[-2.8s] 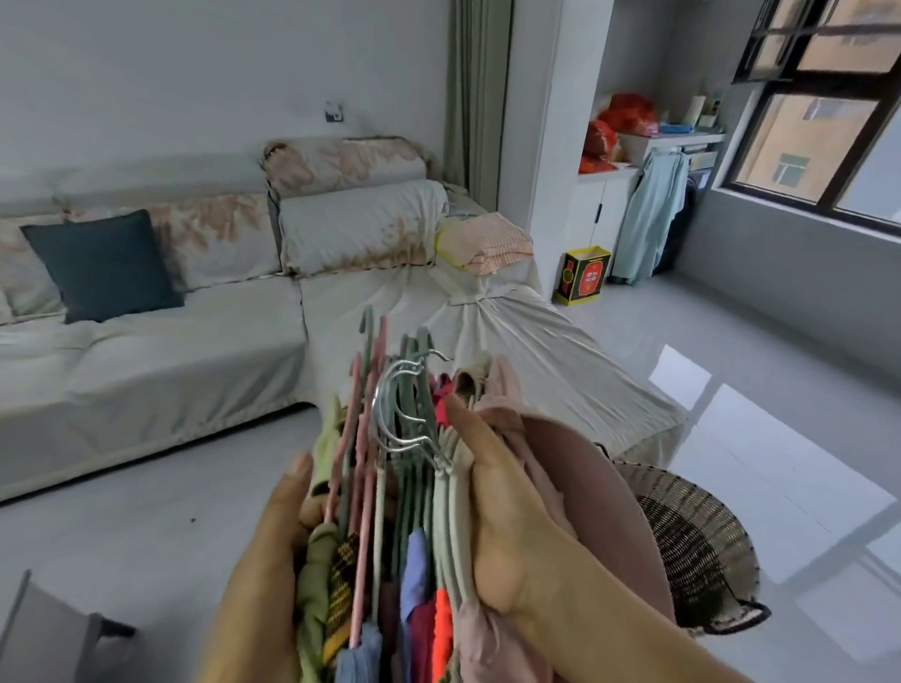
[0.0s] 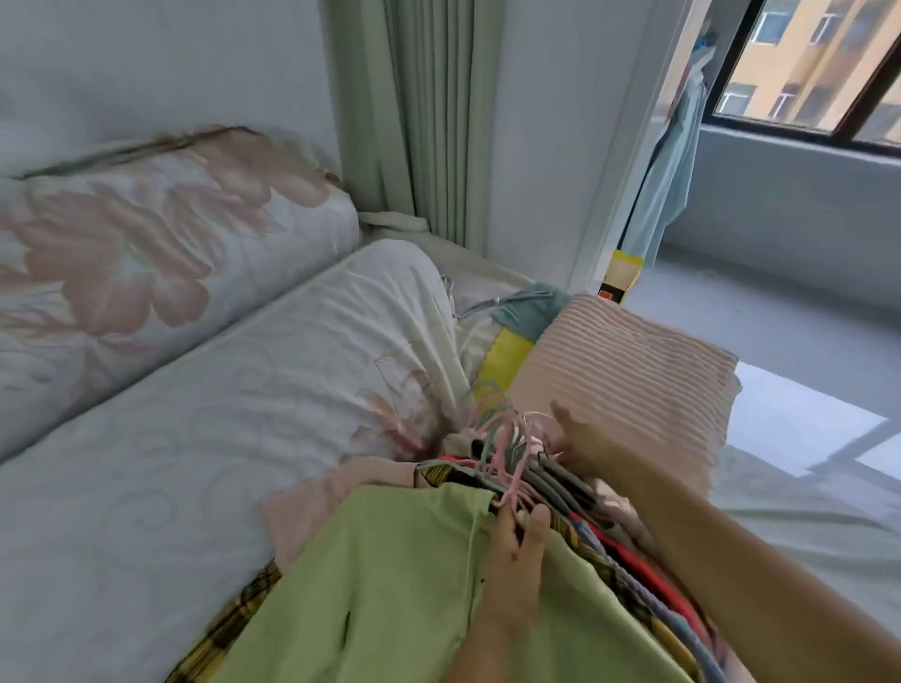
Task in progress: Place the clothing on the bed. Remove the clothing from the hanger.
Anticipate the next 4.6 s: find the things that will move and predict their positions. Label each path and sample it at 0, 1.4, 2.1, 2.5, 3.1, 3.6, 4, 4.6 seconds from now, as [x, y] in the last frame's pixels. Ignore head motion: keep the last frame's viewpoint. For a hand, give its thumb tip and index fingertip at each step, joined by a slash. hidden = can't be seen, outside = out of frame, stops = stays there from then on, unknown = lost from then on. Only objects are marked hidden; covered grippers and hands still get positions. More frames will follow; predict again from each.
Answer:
bundle of clothes on hangers: [493, 577] [414, 535] stops
light green hoodie: [415, 599] outside outside outside hidden hidden hidden hidden
pink wire hanger: [514, 493] [535, 539] outside outside hidden hidden hidden hidden
pink printed T-shirt: [324, 500] [385, 528] stops
yellow plaid shirt: [232, 627] [219, 661] stops
blue knit top: [655, 606] [677, 675] stops
left hand: [545, 499]/[517, 485] [422, 610]/[425, 601] outside unknown
right hand: [556, 405]/[540, 448] [528, 569]/[532, 529] outside unknown

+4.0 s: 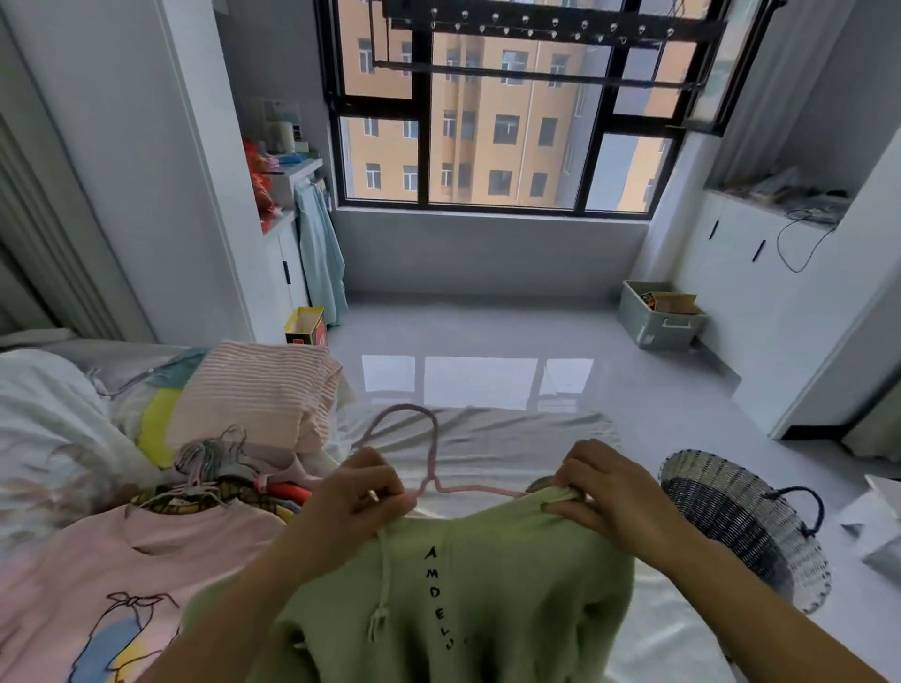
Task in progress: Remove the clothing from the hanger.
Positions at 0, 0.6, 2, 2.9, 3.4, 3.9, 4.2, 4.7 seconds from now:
light green hoodie: [450, 599] [484, 616] [479, 602] [693, 619] [582, 616] [593, 603] stops
pink wire hanger: [429, 500] [484, 528] [459, 435] [493, 432] [502, 504] [490, 464] [479, 455] [479, 455]
left hand: [424, 505]/[403, 514] [523, 528]/[513, 534] [463, 414]/[465, 432] [507, 410]/[512, 406] [502, 480]/[512, 477] [484, 435]/[471, 431] [456, 503]/[439, 484] [312, 525]/[298, 520]
right hand: [544, 490]/[551, 483] [611, 504]/[594, 499] [540, 503]/[544, 490] [767, 512]/[774, 524] [620, 543]/[604, 517] [554, 539]/[555, 541] [545, 537]/[544, 536] [511, 531]/[502, 542]

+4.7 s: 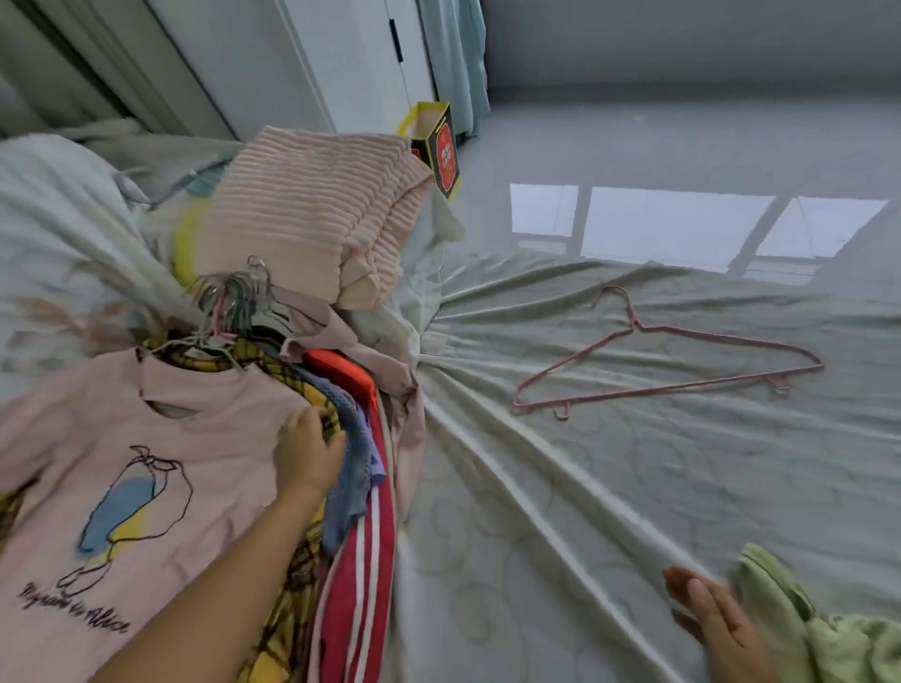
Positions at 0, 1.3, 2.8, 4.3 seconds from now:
pink printed T-shirt: [141, 514] [303, 628] outside outside
gray-green wire hanger: [194, 355] [386, 536] [486, 681] [629, 590]
left hand: [337, 432]/[321, 418] [467, 610]/[471, 597] unknown
right hand: [717, 610]/[673, 563] [475, 622]/outside unknown

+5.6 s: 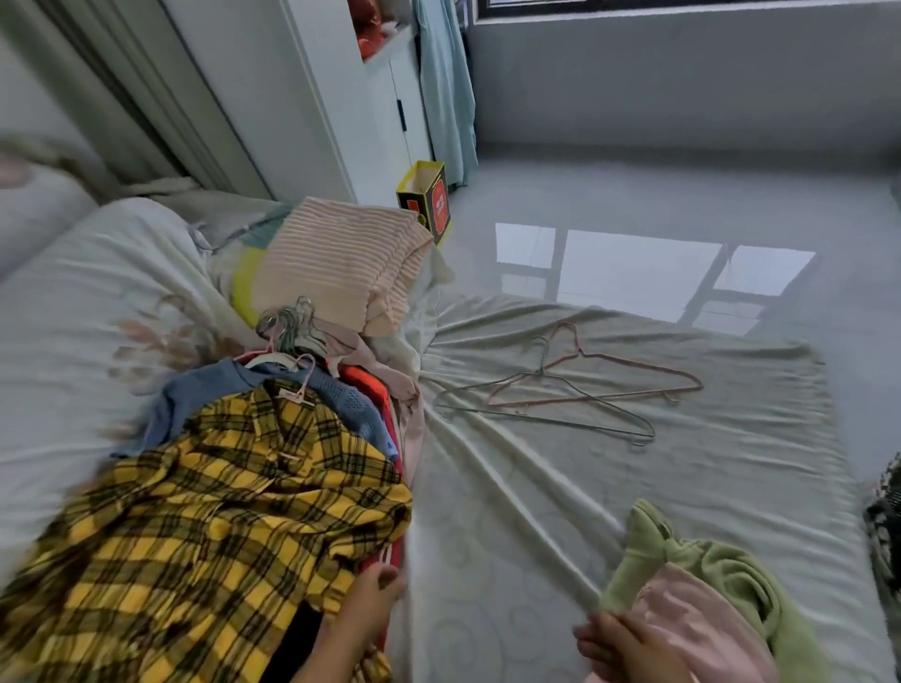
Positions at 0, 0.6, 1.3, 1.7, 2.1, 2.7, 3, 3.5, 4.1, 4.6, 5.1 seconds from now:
yellow plaid shirt: [218, 535] [210, 500] [185, 476] [129, 483] [272, 560] [484, 638] [492, 637] outside outside outside outside
pink wire hanger: [296, 397] [282, 402] [278, 402] [246, 385] [389, 417] [675, 571] [685, 634] outside outside outside [719, 642]
left hand: [407, 580]/[403, 576] [271, 416]/[272, 402] [283, 392]/[287, 394] [247, 375]/[238, 385] [267, 404]/[276, 309] [360, 444]/[376, 443] [359, 433]/[375, 445] [450, 531]/[453, 561] [519, 568]/[527, 596] [432, 577]/[438, 581] [460, 648]/[477, 673]
right hand: [607, 604]/[591, 621] [376, 541]/[364, 549] [341, 463]/[341, 441] [291, 454]/[279, 423] [365, 419]/[413, 453] [654, 584]/[625, 521] [656, 640]/[631, 672] outside outside [880, 643]/outside outside

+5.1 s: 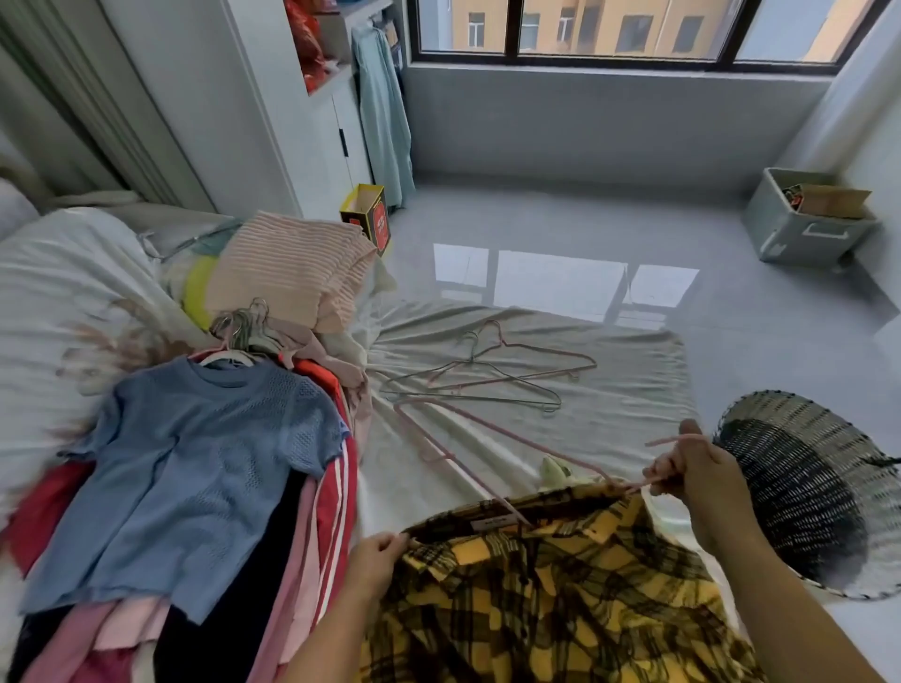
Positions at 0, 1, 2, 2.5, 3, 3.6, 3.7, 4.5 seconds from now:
yellow plaid shirt: [549, 599] [590, 563] stops
pink wire hanger: [577, 493] [440, 442] [466, 357] stops
blue knit top: [190, 479] [190, 479] [190, 479] [211, 465] [262, 474] [430, 471] [439, 480] [521, 470]
pink wire hanger: [223, 350] [223, 350] [223, 350] [224, 352] [285, 377] [384, 362] [431, 376] [551, 377]
left hand: [407, 536]/[420, 549] [368, 426]/[368, 430] [268, 405]/[257, 391] [271, 375]/[275, 368] [319, 406]/[336, 389] [316, 357]/[311, 369] [346, 368]/[333, 379] [342, 376]/[359, 385]
right hand: [678, 423]/[666, 449] [485, 461]/[498, 435] [548, 369]/[553, 354] [390, 435]/[386, 429] [338, 425]/[333, 426] [470, 412]/[485, 416] [471, 408]/[485, 384] [559, 346]/[548, 372]

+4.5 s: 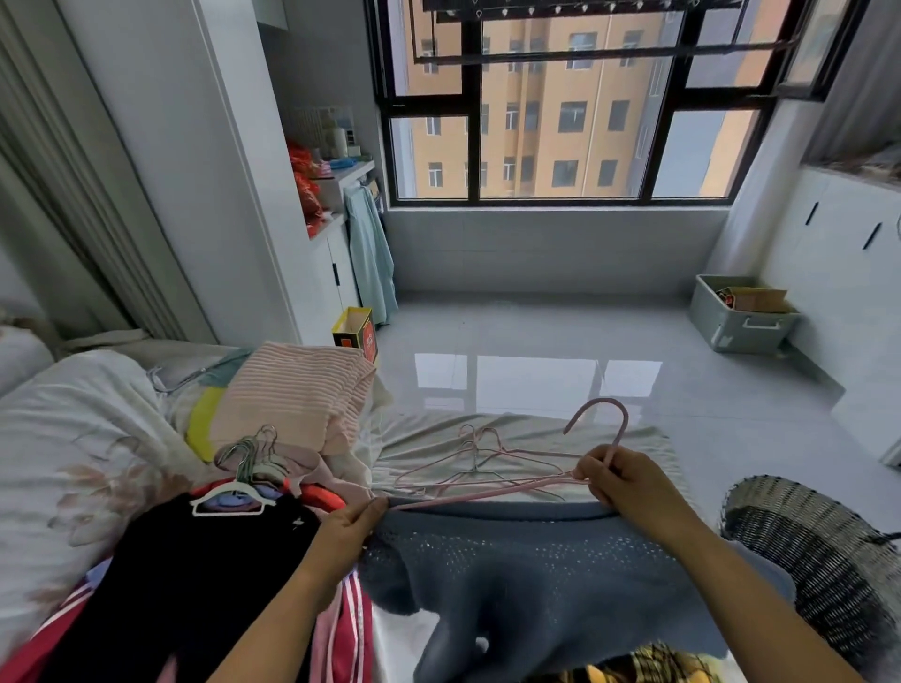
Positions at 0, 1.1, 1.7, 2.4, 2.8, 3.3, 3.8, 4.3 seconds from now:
blue knit top: [549, 584] outside outside stops
pink wire hanger: [577, 486] [605, 453] [579, 538] [495, 586] [504, 490] [468, 494] stops
black pants: [190, 591] [190, 591] [190, 591] [190, 591] [190, 591] [190, 591] [190, 619] [251, 649]
small white hanger: [231, 499] [231, 499] [231, 499] [231, 499] [231, 499] [231, 499] [231, 499] [313, 570]
left hand: [386, 502]/[402, 509] outside [503, 552]/[477, 517] [403, 580]/[408, 586] [372, 611]/[358, 591] [302, 608]/[294, 603] [307, 593]/[299, 605] outside
right hand: [581, 458]/[576, 482] [669, 427]/[658, 438] [597, 491]/[595, 514] [642, 581]/[640, 593] [589, 500]/[581, 507] [511, 495]/[541, 488] [375, 586]/[367, 594] [339, 572]/[342, 587]

